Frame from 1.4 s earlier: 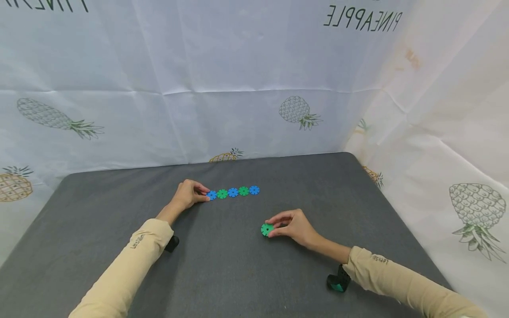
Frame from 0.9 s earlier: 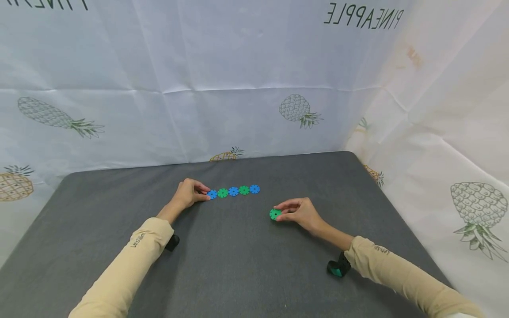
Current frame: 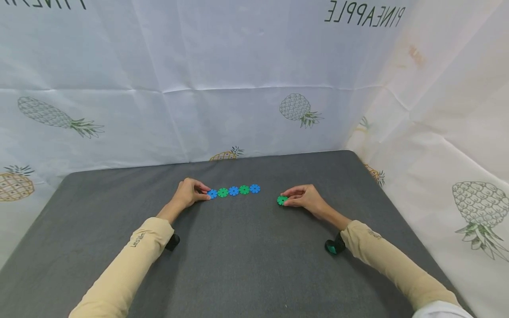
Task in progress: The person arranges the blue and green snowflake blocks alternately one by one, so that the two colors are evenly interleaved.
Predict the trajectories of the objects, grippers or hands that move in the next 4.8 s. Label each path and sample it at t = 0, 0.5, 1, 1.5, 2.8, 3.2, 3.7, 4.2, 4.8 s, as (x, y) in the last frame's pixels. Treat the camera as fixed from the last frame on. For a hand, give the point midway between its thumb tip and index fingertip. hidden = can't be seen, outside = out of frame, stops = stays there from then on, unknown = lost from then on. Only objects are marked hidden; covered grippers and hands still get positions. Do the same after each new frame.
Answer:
green snowflake block: (282, 201) (277, 191) (274, 189) (268, 187) stops
right hand: (284, 201) (279, 192) (275, 190) (269, 187) stops

